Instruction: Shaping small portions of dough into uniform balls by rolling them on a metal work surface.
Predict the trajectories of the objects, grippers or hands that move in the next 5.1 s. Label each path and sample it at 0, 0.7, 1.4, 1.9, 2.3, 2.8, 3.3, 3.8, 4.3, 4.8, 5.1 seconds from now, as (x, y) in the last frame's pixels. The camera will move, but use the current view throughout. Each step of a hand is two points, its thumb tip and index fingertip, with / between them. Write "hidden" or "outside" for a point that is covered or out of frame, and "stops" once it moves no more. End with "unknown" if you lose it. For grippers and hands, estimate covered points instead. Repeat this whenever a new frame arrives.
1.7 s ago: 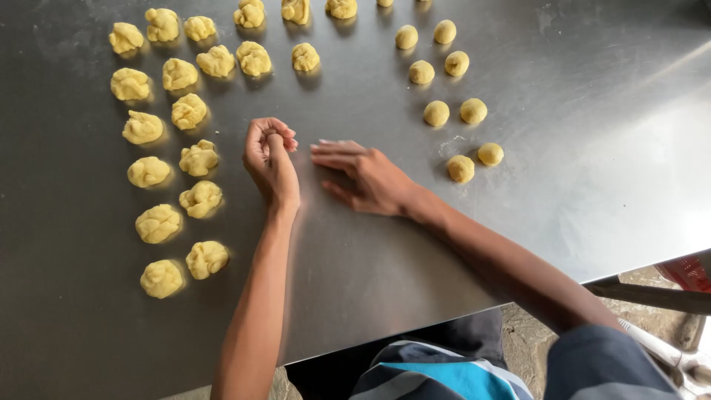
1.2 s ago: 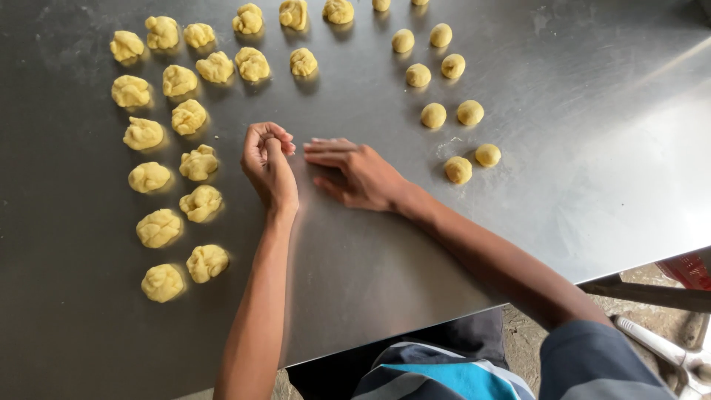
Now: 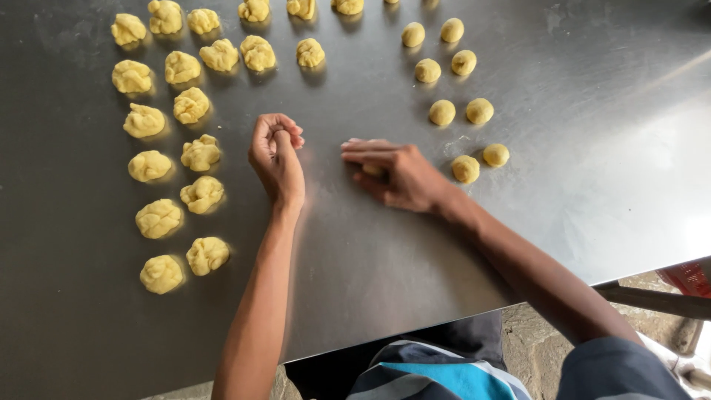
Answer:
right hand: (357, 178)/(341, 157) (338, 149)/(327, 132) (340, 172)/(326, 157) (349, 165)/(337, 154) (388, 142)/(366, 136) (381, 181)/(365, 160) (371, 183)/(368, 173) (375, 173)/(349, 156) (368, 177)/(357, 161) (368, 177)/(357, 164) (369, 175)/(358, 167)

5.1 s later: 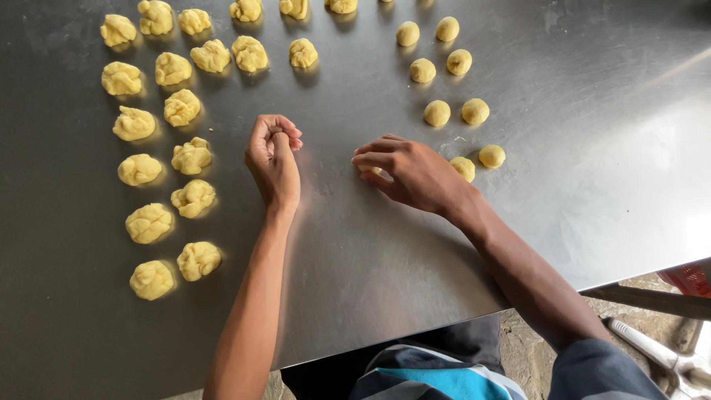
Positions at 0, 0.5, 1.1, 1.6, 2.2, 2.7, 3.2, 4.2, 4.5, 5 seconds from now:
right hand: (363, 177)/(352, 168) (355, 174)/(354, 167) (356, 170)/(351, 168) (356, 172)/(353, 165) (359, 171)/(352, 165) (357, 171)/(352, 161) (356, 174)/(355, 156) (354, 169)/(352, 165) (352, 170)/(347, 150) (358, 170)/(353, 158)

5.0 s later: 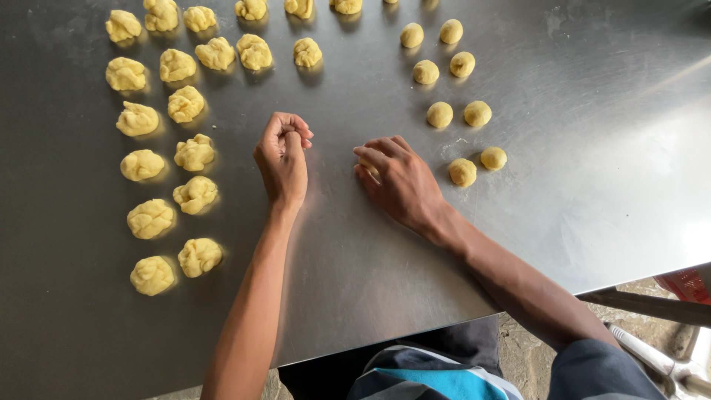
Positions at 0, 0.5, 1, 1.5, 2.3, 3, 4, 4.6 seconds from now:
smooth yellow dough ball: (371, 169) (370, 98) (356, 42) stops
lumpy yellow dough piece: (347, 6) (347, 6) (347, 6) (347, 6) outside (350, 138) (347, 140) (345, 142)
left hand: (293, 135)/(304, 132) (286, 140)/(303, 136) (286, 142)/(302, 135) (289, 140)/(305, 137) (287, 141)/(304, 138) (332, 132)/(334, 119) (342, 138)/(340, 133) (332, 131)/(329, 120)
right hand: (360, 169)/(356, 157) (356, 103)/(353, 85) (344, 53)/(345, 28) (344, 50)/(340, 35) (330, 10)/outside (333, 150)/(328, 123) (354, 132)/(353, 127) (346, 153)/(350, 114)

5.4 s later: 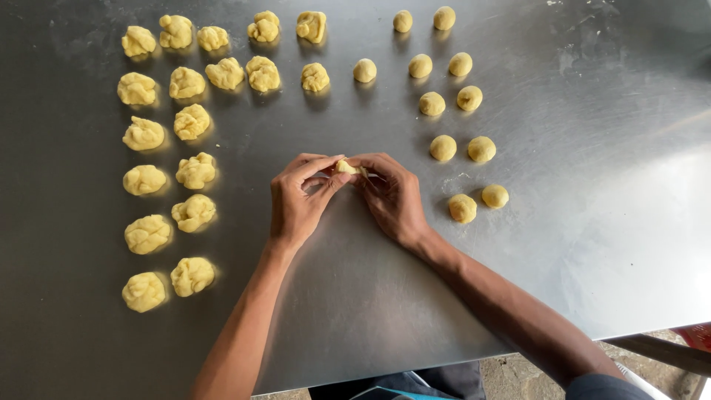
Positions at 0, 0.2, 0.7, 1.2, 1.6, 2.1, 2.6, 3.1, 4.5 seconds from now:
right hand: (351, 176)/(347, 165) (353, 173)/(362, 162) (349, 177)/(341, 158) (347, 181)/(346, 168) (348, 178)/(359, 161) (361, 162)/(357, 154) (339, 179)/(342, 156) (360, 167)/(360, 153) (345, 187)/(347, 156)

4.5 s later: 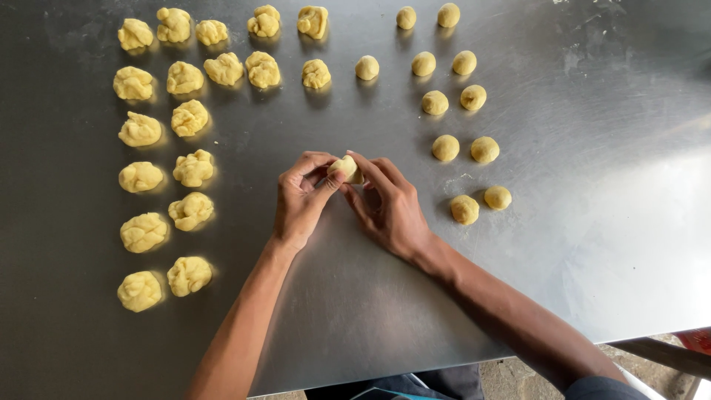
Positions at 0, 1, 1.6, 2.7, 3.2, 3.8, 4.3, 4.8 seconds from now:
left hand: (344, 169)/(341, 162) (351, 171)/(342, 159) (353, 171)/(349, 158) (345, 174)/(339, 164) (347, 175)/(348, 163) (347, 173)/(340, 163) (358, 182)/(346, 156) (328, 157)/(333, 155)
right hand: (347, 186)/(350, 154) (360, 173)/(358, 157) (351, 174)/(354, 149) (339, 191)/(341, 165) (357, 181)/(347, 182) (346, 185)/(346, 159) (354, 169)/(358, 167) (344, 180)/(338, 165)

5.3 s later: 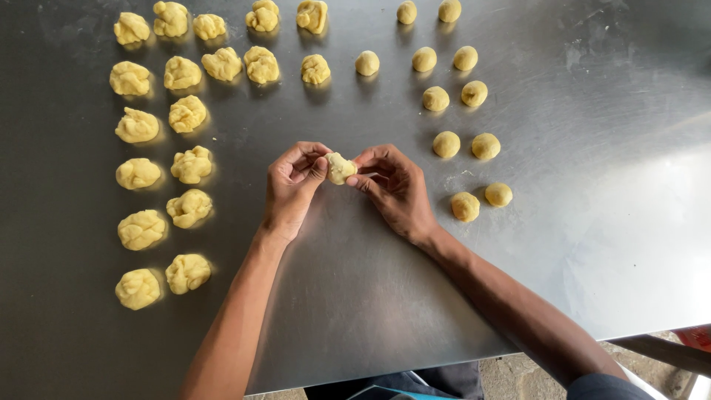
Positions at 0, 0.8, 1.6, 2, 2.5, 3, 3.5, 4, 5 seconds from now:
lumpy yellow dough piece: (340, 168) (350, 175) (354, 165) (346, 162) (352, 160) (352, 162) (357, 167) (341, 165) (345, 174)
left hand: (327, 153)/(329, 152) (338, 167)/(331, 158) (363, 180)/(352, 147) (348, 168)/(340, 148) (343, 161)/(341, 154) (345, 164)/(342, 156) (350, 169)/(352, 158) (349, 170)/(329, 142) (359, 185)/(349, 163)
right hand: (347, 179)/(353, 160) (349, 177)/(343, 173) (362, 172)/(367, 149) (354, 169)/(360, 136) (363, 163)/(361, 152) (351, 170)/(357, 149) (356, 166)/(358, 160) (359, 173)/(340, 153) (353, 169)/(355, 160)

